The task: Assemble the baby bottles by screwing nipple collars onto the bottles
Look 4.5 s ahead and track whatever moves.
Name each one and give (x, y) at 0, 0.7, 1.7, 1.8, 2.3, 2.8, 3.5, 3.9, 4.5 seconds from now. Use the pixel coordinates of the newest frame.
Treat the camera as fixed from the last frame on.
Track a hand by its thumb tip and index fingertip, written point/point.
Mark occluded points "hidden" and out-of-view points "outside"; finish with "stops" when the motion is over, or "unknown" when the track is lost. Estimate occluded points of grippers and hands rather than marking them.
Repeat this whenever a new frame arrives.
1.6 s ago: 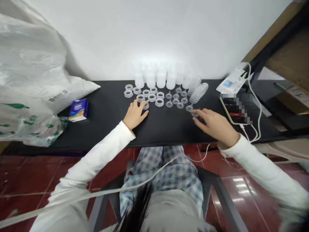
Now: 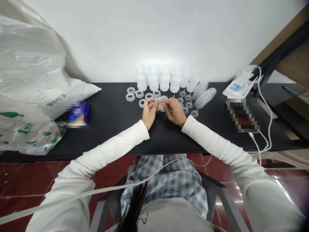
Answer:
left hand: (157, 100)/(155, 100) (162, 101)/(160, 97) (166, 102)/(162, 102) (166, 102)/(162, 102) (163, 102)/(162, 100) (164, 103)/(162, 103) (164, 104)/(162, 98) (163, 103)/(162, 99) (165, 104)/(161, 102)
right hand: (163, 106)/(158, 102) (162, 101)/(163, 96) (163, 102)/(161, 101) (163, 102)/(161, 101) (164, 104)/(160, 100) (162, 104)/(162, 103) (165, 102)/(162, 101) (164, 103)/(161, 102) (163, 106)/(161, 103)

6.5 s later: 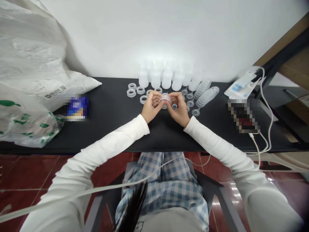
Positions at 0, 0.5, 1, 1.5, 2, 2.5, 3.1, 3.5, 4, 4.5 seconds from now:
translucent screw collar ring: (165, 98) (164, 99) (164, 99) (165, 99) (165, 101) (165, 99) (165, 99) (164, 101) (173, 96) (177, 90)
clear silicone nipple: (165, 97) (164, 98) (165, 98) (165, 98) (165, 100) (166, 98) (166, 95) (165, 98) (175, 94) (180, 90)
left hand: (165, 102)/(160, 97) (165, 100)/(160, 98) (166, 100)/(160, 102) (166, 101)/(161, 101) (165, 102)/(160, 102) (166, 102)/(161, 98) (165, 101)/(161, 98) (165, 102)/(161, 99) (145, 80)/(134, 68) (150, 85)/(143, 71)
right hand: (166, 102)/(168, 97) (165, 101)/(167, 97) (166, 101)/(169, 100) (166, 100)/(169, 100) (164, 103)/(168, 100) (167, 102)/(168, 98) (164, 104)/(168, 97) (165, 102)/(166, 97) (170, 97)/(175, 94) (175, 94)/(177, 88)

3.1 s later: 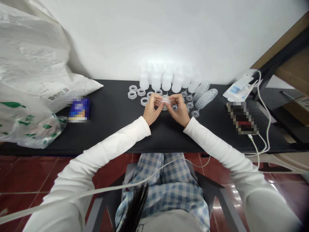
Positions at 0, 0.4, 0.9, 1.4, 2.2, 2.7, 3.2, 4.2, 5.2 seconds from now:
translucent screw collar ring: (166, 101) (164, 103) (174, 98) (177, 92) (170, 99) stops
clear silicone nipple: (166, 97) (166, 100) (175, 96) (180, 92) (174, 99) (173, 98) (173, 98) (175, 102) (175, 99)
frosted baby bottle: (144, 81) (144, 81) (144, 80) (149, 81) (156, 99) (155, 100) (156, 98) stops
left hand: (166, 103)/(161, 99) (166, 104)/(162, 101) (145, 82)/(135, 71) (151, 87)/(144, 74) (156, 104)/(159, 91) (158, 106)/(158, 92) (155, 101)/(158, 91) (157, 103)/(161, 94) (157, 103)/(160, 91)
right hand: (165, 106)/(169, 99) (165, 104)/(166, 99) (170, 99)/(175, 96) (175, 96)/(177, 90) (175, 100)/(170, 103) (174, 100)/(168, 101) (171, 101)/(170, 98) (167, 105)/(169, 100) (172, 99)/(170, 95)

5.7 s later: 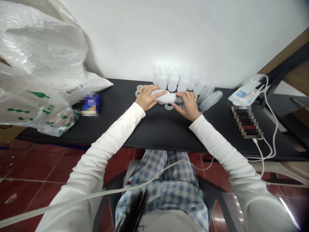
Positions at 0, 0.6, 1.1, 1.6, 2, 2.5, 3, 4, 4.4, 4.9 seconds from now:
translucent screw collar ring: (173, 98) (173, 99) (173, 100) (167, 89) (168, 90) (172, 96) (172, 103) (171, 99) (173, 99) (172, 91)
clear silicone nipple: (178, 99) (177, 100) (178, 101) (173, 88) (173, 89) (177, 96) (177, 103) (175, 99) (177, 99) (177, 91)
frosted baby bottle: (162, 96) (161, 96) (162, 97) (156, 91) (157, 91) (159, 95) (161, 103) (160, 100) (162, 99) (160, 91)
clear dome bottle cap: (218, 95) (218, 95) (218, 95) (217, 87) (218, 87) (193, 96) (182, 102) (177, 99) (177, 99) (178, 91)
left hand: (160, 99)/(165, 91) (160, 99)/(165, 92) (159, 98)/(165, 94) (157, 96)/(155, 84) (158, 96)/(156, 85) (160, 100)/(161, 89) (166, 109)/(168, 95) (163, 107)/(165, 91) (163, 105)/(165, 91) (160, 97)/(159, 85)
right hand: (172, 103)/(174, 95) (170, 104)/(173, 94) (169, 104)/(172, 97) (212, 83)/(216, 82) (214, 83)/(217, 79) (187, 92)/(186, 90) (181, 100)/(180, 98) (172, 96)/(171, 94) (176, 95)/(174, 96) (184, 89)/(179, 89)

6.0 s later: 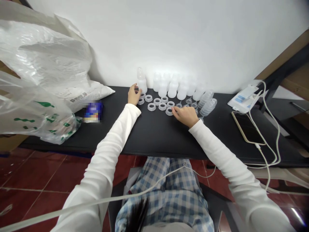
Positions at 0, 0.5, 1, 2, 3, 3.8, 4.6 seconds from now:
translucent screw collar ring: (142, 96) (142, 96) (142, 97) (148, 95) (167, 103) stops
clear silicone nipple: hidden hidden (177, 111) (174, 108) (171, 101) (169, 101) (168, 101)
left hand: (140, 90)/(137, 84) (144, 96)/(141, 93) (144, 98)/(142, 95) (145, 87)/(149, 92) (168, 101)/(165, 101) stops
right hand: (173, 109)/(177, 112) (176, 106)/(178, 109) (179, 110)/(178, 108) (172, 108)/(170, 105) (168, 101)/(170, 100) (168, 103)/(167, 100) (167, 103)/(168, 102)

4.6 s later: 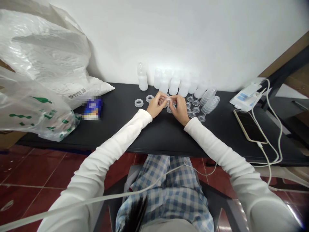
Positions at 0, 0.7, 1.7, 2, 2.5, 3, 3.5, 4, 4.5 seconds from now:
right hand: (169, 100)/(169, 99) (169, 101)/(169, 97) (168, 104)/(171, 106) (170, 103)/(172, 105) (170, 101)/(174, 102) (167, 104)/(171, 100) (168, 103)/(173, 100) (170, 102)/(171, 98) (170, 102)/(169, 101)

